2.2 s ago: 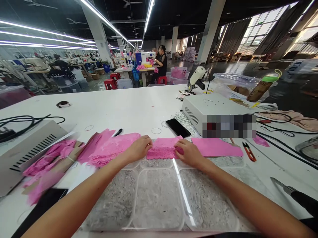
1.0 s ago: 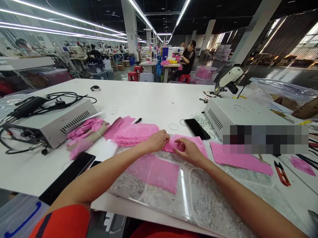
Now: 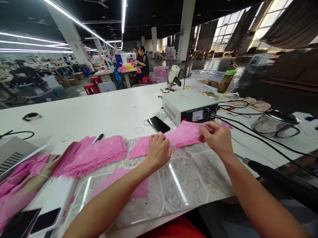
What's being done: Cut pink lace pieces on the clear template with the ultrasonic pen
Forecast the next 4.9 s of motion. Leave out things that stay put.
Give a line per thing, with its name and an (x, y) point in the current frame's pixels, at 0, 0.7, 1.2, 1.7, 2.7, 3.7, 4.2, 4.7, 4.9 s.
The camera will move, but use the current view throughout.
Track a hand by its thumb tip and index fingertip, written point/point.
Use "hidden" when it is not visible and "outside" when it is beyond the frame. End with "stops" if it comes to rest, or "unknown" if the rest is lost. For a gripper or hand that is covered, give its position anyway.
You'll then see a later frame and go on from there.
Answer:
pink lace piece: (184, 135) (195, 170) (195, 170) (195, 170) hidden hidden hidden hidden hidden
plain pink mesh piece: (191, 139) (191, 139) (188, 136) (189, 137) (193, 169) stops
left hand: (167, 147)/(168, 147) (176, 143)/(176, 146) (182, 143)/(180, 139) (184, 138)/(181, 138) (179, 179)/(178, 184) (177, 185)/(176, 191) (178, 187)/(177, 190) (177, 181)/(176, 189) (174, 182)/(175, 189)
right hand: (200, 128)/(199, 130) (204, 144)/(202, 145) (194, 138)/(193, 140) (195, 140)/(193, 139) (217, 175)/(211, 175) stops

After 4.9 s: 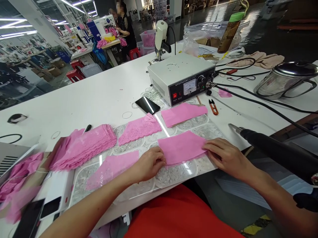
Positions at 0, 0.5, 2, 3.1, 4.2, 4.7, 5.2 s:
plain pink mesh piece: (182, 147) (182, 147) (181, 147) (169, 153) (154, 154) (127, 162) (121, 172)
left hand: (163, 162)/(163, 169) (165, 169)/(165, 168) (162, 162)/(162, 166) (156, 153)/(157, 158) (139, 155)/(138, 161) (109, 163)/(106, 169) (93, 182)/(95, 179)
right hand: (209, 150)/(201, 149) (208, 150)/(202, 149) (199, 154)/(193, 148) (174, 137)/(164, 137) (166, 154)/(164, 151) (143, 162)/(139, 165) (136, 182)/(129, 178)

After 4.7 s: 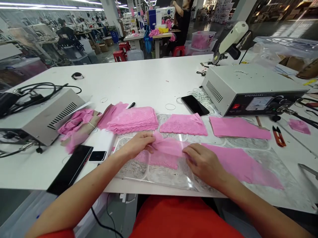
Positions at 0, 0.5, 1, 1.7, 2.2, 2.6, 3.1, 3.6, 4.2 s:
plain pink mesh piece: (168, 147) (157, 153) (159, 153) (162, 152) (159, 149) stops
plain pink mesh piece: (238, 165) (238, 165) (238, 165) (238, 165) (238, 165) (238, 165) (223, 159) (230, 158) (238, 159)
left hand: (159, 140)/(154, 144) (137, 149)/(136, 148) (147, 160)/(150, 156) (159, 156)/(158, 162) (168, 160)/(165, 162) (171, 167)/(175, 161) (188, 168)/(201, 157) (213, 170)/(227, 163) (246, 169)/(263, 166)
right hand: (190, 155)/(184, 155) (175, 169)/(169, 162) (181, 162)/(177, 159) (178, 163)/(179, 167) (176, 162)/(172, 161) (187, 158)/(181, 160) (266, 162)/(256, 158) (273, 170)/(270, 172) (302, 186)/(295, 179)

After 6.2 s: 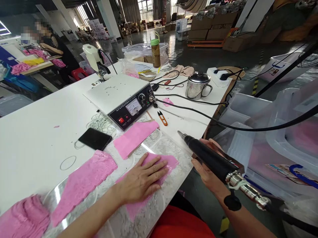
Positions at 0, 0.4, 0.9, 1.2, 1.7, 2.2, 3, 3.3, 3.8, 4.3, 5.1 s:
black ultrasonic pen: (213, 161) (226, 145) (248, 156) (241, 155) (239, 154) (243, 155) (210, 166) (217, 162) hidden hidden (160, 223)
left hand: (161, 188)/(170, 169) (162, 188)/(171, 169) (163, 190)/(171, 170) (163, 190)/(170, 170) (163, 190)/(171, 169) (161, 197)/(168, 172) (135, 219)/(144, 199) (134, 220)/(144, 200) (134, 220)/(143, 201) (136, 217)/(144, 199) (136, 216)/(144, 199)
right hand: (192, 159)/(204, 141) (213, 139)/(219, 125) (226, 151)/(218, 150) (219, 151)/(213, 150) (215, 151)/(210, 151) (224, 156)/(216, 149) (213, 173)/(200, 161) (217, 170)/(207, 158) unknown

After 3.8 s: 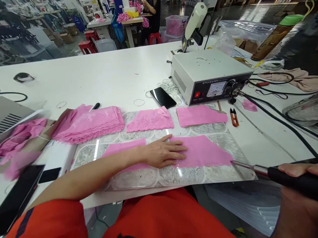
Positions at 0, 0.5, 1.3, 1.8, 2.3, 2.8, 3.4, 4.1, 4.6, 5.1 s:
plain pink mesh piece: (125, 149) (125, 149) (125, 149) (125, 149) (125, 149) (125, 149) (125, 149) (125, 149) (125, 149) (135, 157)
black ultrasonic pen: hidden hidden (232, 181) (231, 181) (216, 179) (186, 176) (181, 173) (180, 173) (189, 161) (137, 174)
left hand: (177, 164)/(186, 159) (177, 164)/(185, 159) (177, 163)/(185, 159) (177, 163)/(184, 159) (146, 158)/(155, 155) (136, 184)/(145, 167) (137, 186)/(146, 166) (138, 186)/(146, 166) (110, 170)/(122, 157) (85, 176)/(104, 166)

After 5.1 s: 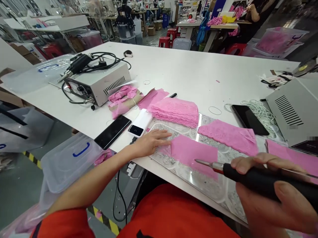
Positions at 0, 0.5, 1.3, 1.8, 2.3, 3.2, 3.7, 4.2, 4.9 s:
plain pink mesh piece: (191, 154) (189, 153) (186, 153) (182, 153) (187, 152) stops
black ultrasonic pen: (273, 185) (248, 173) (243, 170) (259, 173) (284, 182) outside outside outside (231, 159)
left hand: (155, 142)/(172, 145) (160, 142)/(170, 146) (158, 141)/(161, 148) (157, 141)/(160, 148) (173, 148)/(179, 147) (202, 169)/(212, 162) (201, 166)/(211, 159) (181, 151)/(190, 146) (148, 140)/(163, 143)
right hand: (271, 183)/(271, 169) (232, 165)/(229, 151) (235, 168)/(231, 152) (259, 176)/(259, 161) (278, 179)/(275, 165) (297, 176)/(298, 161) (307, 180)/(310, 163) (294, 190)/(285, 174) (216, 152)/(214, 140)

